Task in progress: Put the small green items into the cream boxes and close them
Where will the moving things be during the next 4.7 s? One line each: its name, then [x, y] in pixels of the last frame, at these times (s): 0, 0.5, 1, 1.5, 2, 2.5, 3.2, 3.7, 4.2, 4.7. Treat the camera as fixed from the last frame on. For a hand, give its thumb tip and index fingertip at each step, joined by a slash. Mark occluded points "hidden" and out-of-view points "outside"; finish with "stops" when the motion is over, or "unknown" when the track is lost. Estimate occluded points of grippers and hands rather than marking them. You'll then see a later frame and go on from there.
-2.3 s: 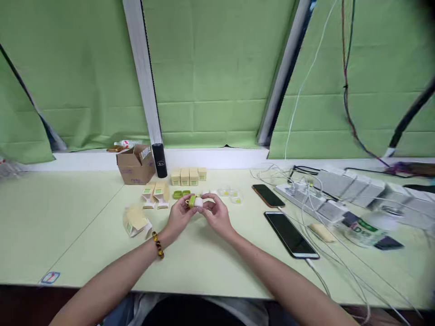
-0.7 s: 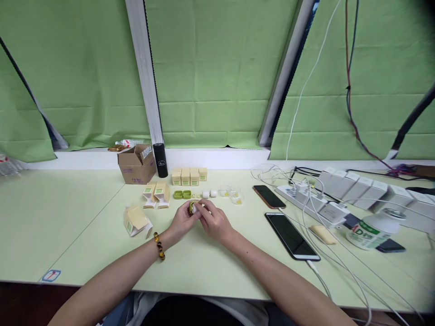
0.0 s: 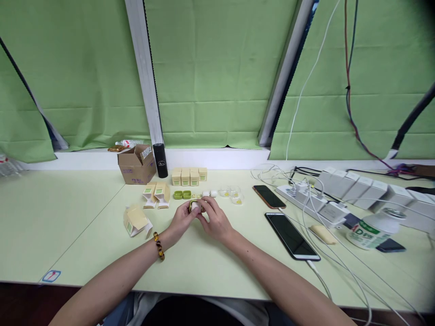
small green item with white insert: [192, 206] [196, 207] [192, 204] [193, 200] [200, 203] [200, 206] [191, 197] [191, 198] [189, 196] [187, 197]
clear plastic cover: [237, 200] [237, 200] [237, 200] [237, 200] [237, 200] [237, 200] [225, 202] [201, 211] [196, 214] [198, 211]
left hand: [200, 207]/[202, 204] [194, 205]/[198, 202] [190, 203]/[196, 199] [194, 203]/[188, 190] [198, 210]/[193, 195] [200, 209]/[199, 198] [192, 202]/[191, 194] [192, 201]/[190, 193] [189, 197]/[186, 191] [187, 196]/[187, 194]
right hand: [200, 211]/[196, 200] [201, 212]/[197, 202] [201, 212]/[202, 198] [205, 205]/[205, 207] [201, 208]/[200, 199] [207, 202]/[198, 207] [230, 206]/[230, 202] [213, 214]/[206, 214] [203, 218]/[200, 208] [205, 214]/[199, 210]

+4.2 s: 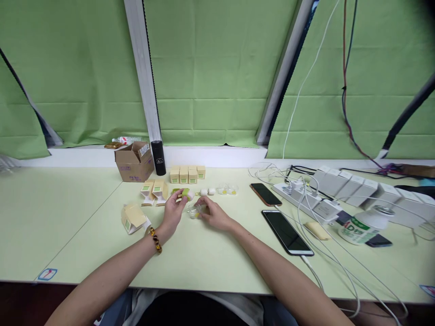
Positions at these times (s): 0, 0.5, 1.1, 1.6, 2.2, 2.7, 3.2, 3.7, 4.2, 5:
small green item with white insert: [187, 194] [186, 195] [185, 194] [185, 194] [186, 194] [192, 197] [195, 200] [196, 199] stops
clear plastic cover: [194, 211] [196, 208] [198, 209] [208, 195] [202, 203] [200, 204] stops
left hand: [187, 195]/[184, 189] [185, 194]/[185, 191] [184, 194]/[184, 191] [184, 194]/[185, 190] [186, 197]/[184, 187] [191, 201]/[191, 190] [194, 205]/[195, 192] [194, 204]/[191, 193] [195, 205]/[190, 192] [194, 203]/[194, 196]
right hand: [201, 215]/[198, 205] [203, 211]/[197, 208] [196, 214]/[198, 210] [216, 193]/[211, 190] [200, 210]/[202, 196] [198, 210]/[198, 197] [197, 210]/[197, 196] [198, 208]/[198, 195] [197, 209]/[198, 196] [194, 209]/[198, 195]

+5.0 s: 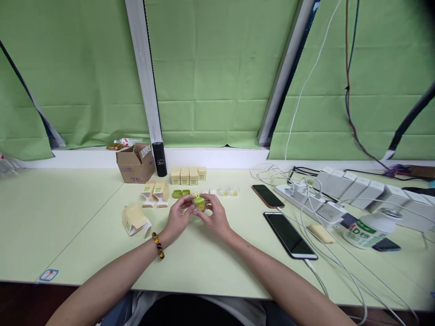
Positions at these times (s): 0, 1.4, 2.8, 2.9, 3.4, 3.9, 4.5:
small green item with white insert: [199, 202] [200, 198] [193, 210] [193, 210] [193, 210] hidden hidden
clear plastic cover: [200, 207] [204, 200] [193, 215] [193, 215] [193, 215] hidden hidden
cream carton box: [136, 219] [136, 219] [136, 219] [136, 219] [156, 216] [182, 211] [196, 206]
left hand: [195, 204]/[195, 197] [196, 204]/[192, 195] [185, 202]/[187, 188] [162, 202]/[171, 188] unknown
right hand: [195, 210]/[199, 196] [201, 205]/[208, 190] [211, 206]/[209, 192] [211, 206]/[209, 192] [209, 204]/[206, 192] [196, 215]/[197, 197] [198, 204]/[203, 192]

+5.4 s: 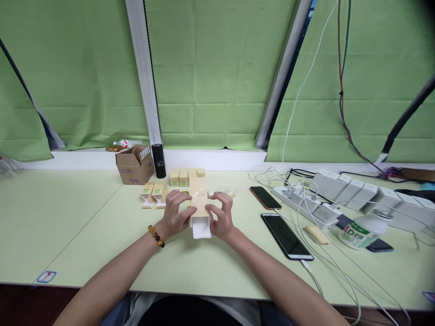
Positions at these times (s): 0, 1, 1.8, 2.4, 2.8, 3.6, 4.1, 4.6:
cream carton box: [200, 206] [198, 196] [199, 198] [197, 197] [198, 198] [199, 199] [196, 196] [195, 196]
left hand: [190, 209]/[197, 209] [193, 197]/[186, 188] [197, 206]/[198, 193] [195, 200]/[194, 190] [196, 200]/[195, 191] [203, 213]/[196, 187] [195, 203]/[192, 190] [194, 202]/[191, 191]
right hand: [210, 209]/[205, 207] [205, 203]/[211, 194] [209, 199]/[203, 194] [203, 203]/[202, 193] [203, 201]/[201, 194] [205, 199]/[204, 191] [205, 202]/[201, 193] [203, 205]/[200, 195]

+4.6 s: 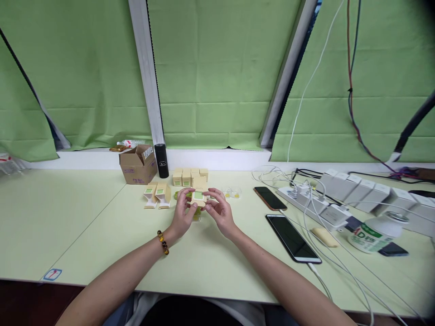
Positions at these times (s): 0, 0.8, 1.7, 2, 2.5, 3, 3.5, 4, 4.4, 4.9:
small green item with white insert: [197, 214] [197, 214] [197, 214] [197, 214] [195, 211] [205, 203] [207, 202] [212, 194] [203, 197] [200, 203]
clear plastic cover: hidden hidden [196, 217] [196, 217] [195, 217] [205, 208] [207, 208] [210, 199] [200, 202] [198, 208]
cream carton box: [199, 197] [200, 195] [195, 186] [188, 187] [186, 189] [192, 208] [195, 211] [194, 213] [196, 216] [196, 216]
left hand: [197, 202]/[194, 191] [200, 202]/[196, 192] [196, 199]/[192, 186] [192, 194]/[187, 188] [190, 195]/[184, 185] [192, 213]/[190, 198] [191, 205]/[192, 199] [190, 205]/[191, 198] [191, 207]/[193, 195] [185, 211]/[192, 195]
right hand: [206, 205]/[204, 195] [205, 203]/[204, 194] [203, 212]/[203, 189] [201, 215]/[194, 201] [198, 219]/[197, 205] [210, 210]/[208, 201] [209, 209]/[207, 198] [213, 198]/[216, 191] [207, 204]/[210, 196] [204, 209]/[203, 199]

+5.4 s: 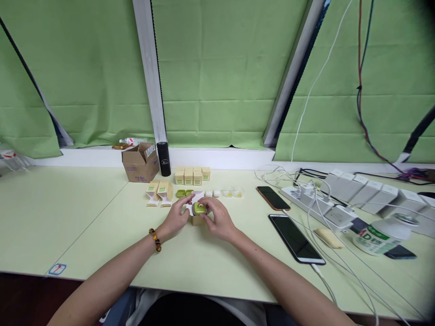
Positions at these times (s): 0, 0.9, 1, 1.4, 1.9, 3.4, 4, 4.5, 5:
left hand: [188, 210]/[194, 194] [189, 209]/[195, 194] [189, 209]/[196, 194] [190, 208]/[195, 194] [194, 207]/[195, 194] [194, 209]/[196, 205] [195, 212]/[197, 208] [196, 213]/[197, 212] [193, 216]/[196, 218]
right hand: [204, 215]/[200, 208] [201, 209]/[198, 209] [201, 208]/[198, 209] [210, 201]/[206, 203] [210, 203]/[210, 203] [207, 209]/[205, 211] [206, 210]/[204, 210] [208, 214]/[204, 214] [208, 219]/[205, 221]

